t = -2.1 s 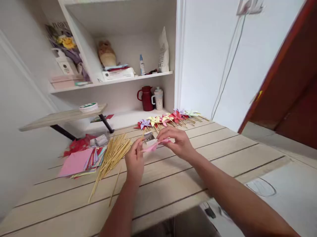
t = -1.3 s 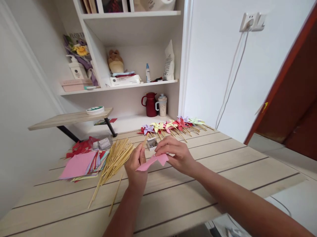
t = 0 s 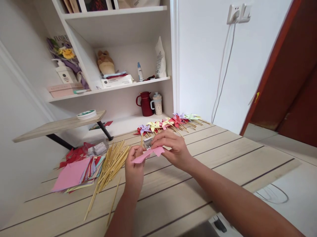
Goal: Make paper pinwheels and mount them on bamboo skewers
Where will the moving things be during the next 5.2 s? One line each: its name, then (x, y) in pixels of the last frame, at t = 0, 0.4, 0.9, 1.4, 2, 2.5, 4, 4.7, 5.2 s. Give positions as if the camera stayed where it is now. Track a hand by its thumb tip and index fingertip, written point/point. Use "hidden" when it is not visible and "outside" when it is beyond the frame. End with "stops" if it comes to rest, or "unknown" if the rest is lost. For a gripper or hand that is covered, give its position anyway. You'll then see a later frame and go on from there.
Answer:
pink paper pinwheel: (149, 153) (150, 153) (151, 154) (153, 153) (153, 155) (153, 155) (157, 157) (153, 152) (158, 151)
bamboo skewer: (142, 142) (140, 142) (145, 145) (148, 146) (151, 149) (150, 152) (152, 153) (149, 149) (150, 152)
left hand: (144, 148)/(144, 154) (142, 148)/(147, 151) (147, 151)/(149, 162) (149, 153)/(152, 163) (150, 157)/(157, 162) (150, 157)/(156, 162) (148, 160)/(151, 156) (147, 155)/(146, 152) (146, 156)/(149, 151)
right hand: (155, 147)/(151, 150) (155, 146)/(152, 149) (154, 147)/(152, 151) (154, 147)/(154, 149) (155, 148)/(153, 150) (156, 148)/(153, 150) (157, 148)/(155, 149) (154, 152)/(155, 131) (155, 149)/(154, 145)

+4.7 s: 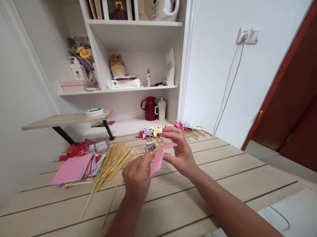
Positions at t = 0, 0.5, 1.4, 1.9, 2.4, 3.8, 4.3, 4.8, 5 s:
pink paper pinwheel: (159, 155) (164, 155) (163, 154) (162, 153) (162, 148) (129, 139) stops
bamboo skewer: (154, 152) (154, 155) (150, 158) hidden hidden (143, 166) stops
left hand: (151, 158)/(151, 154) (150, 158)/(154, 154) (153, 158)/(155, 160) (154, 157)/(155, 150) (151, 157)/(156, 155) (141, 148)/(143, 149) (141, 149)/(143, 149) (140, 148)/(140, 152) (141, 147)/(141, 152)
right hand: (160, 155)/(164, 135) (162, 152)/(161, 148) (161, 151)/(164, 150) (164, 148)/(164, 148) (163, 146)/(165, 132) (144, 160)/(146, 164) (143, 177)/(148, 175) stops

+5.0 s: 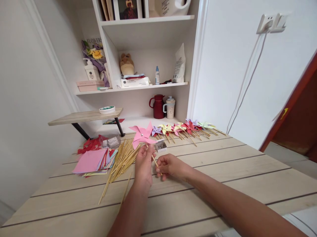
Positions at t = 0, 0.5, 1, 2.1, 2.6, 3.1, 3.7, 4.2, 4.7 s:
pink paper pinwheel: (143, 135) (141, 137) (142, 136) (141, 129) (146, 125) (137, 129) (138, 124) (170, 110) (175, 120)
bamboo skewer: (155, 161) (154, 162) (154, 162) (155, 153) (156, 147) (153, 151) (152, 143) (177, 130) (182, 135)
left hand: (153, 143)/(152, 148) (155, 143)/(156, 150) (148, 142)/(156, 146) (157, 145)/(157, 147) (158, 147)/(159, 148) (158, 147)/(155, 150) (159, 145)/(158, 146) (158, 147)/(159, 147) (161, 151)/(163, 153)
right hand: (154, 173)/(159, 171) (154, 175)/(159, 173) (156, 174)/(159, 172) (154, 163)/(159, 163) (156, 159)/(160, 161) (158, 152)/(155, 159) (156, 156)/(162, 157) (176, 137)/(181, 139) (183, 140)/(184, 142)

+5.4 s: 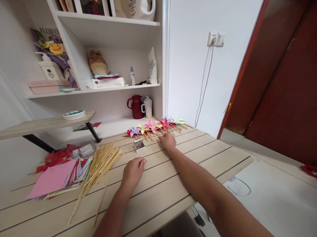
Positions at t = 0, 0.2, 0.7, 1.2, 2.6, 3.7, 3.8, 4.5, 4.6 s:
left hand: (144, 161)/(146, 167) (144, 161)/(146, 168) (145, 161)/(147, 169) (144, 160)/(148, 164) (57, 179)/(57, 179) (66, 182)/(66, 173) (63, 182)/(64, 174) (62, 186)/(55, 182) (62, 185)/(55, 183)
right hand: (160, 138)/(161, 141) (160, 137)/(162, 140) (163, 132)/(161, 138) (156, 131)/(153, 138) (133, 171)/(133, 175) stops

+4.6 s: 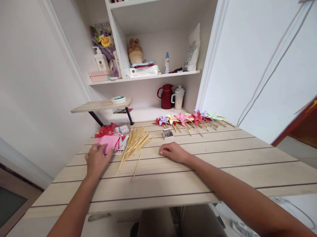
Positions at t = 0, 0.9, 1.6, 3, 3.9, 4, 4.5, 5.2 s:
pink paper square: (109, 142) (108, 141) (111, 129) (177, 131) (160, 132) (160, 132) (164, 133) (164, 133)
left hand: (111, 148)/(106, 146) (108, 145)/(107, 153) (105, 138)/(107, 135) (151, 130)/(164, 130) (151, 131)/(154, 127) (151, 131)/(154, 128) (155, 132)/(159, 130) (154, 131)/(159, 129)
right hand: (161, 153)/(162, 156) (162, 153)/(162, 156) (161, 144)/(161, 146) (176, 131)/(174, 124) (172, 139)/(166, 129) (170, 140)/(164, 134) (167, 141)/(167, 142) (168, 138)/(169, 140)

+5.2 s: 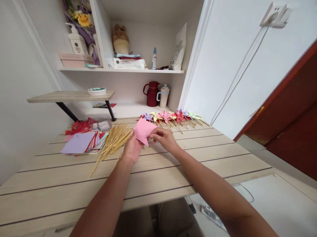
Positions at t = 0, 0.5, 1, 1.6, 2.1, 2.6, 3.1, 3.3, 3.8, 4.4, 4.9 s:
pink paper square: (145, 130) (147, 128) (145, 130) (146, 131) (140, 131) (148, 134) (150, 136) (151, 137) (156, 128) (149, 131) (148, 131)
left hand: (136, 129)/(141, 127) (147, 133)/(148, 129) (148, 133)/(149, 129) (150, 134)/(149, 130) (144, 133)/(141, 131) (150, 137)/(144, 126) (152, 138)/(146, 126) (153, 138)/(146, 126) (148, 132)/(137, 123) (150, 133)/(148, 130) (150, 133)/(149, 133)
right hand: (149, 136)/(151, 138) (152, 130)/(154, 134) (149, 133)/(152, 137) (149, 134)/(153, 138) (152, 130)/(153, 130) (151, 137)/(157, 116) (152, 138)/(156, 117) (152, 137)/(155, 119) (157, 128)/(165, 116) (153, 131)/(157, 121) (154, 129)/(158, 119)

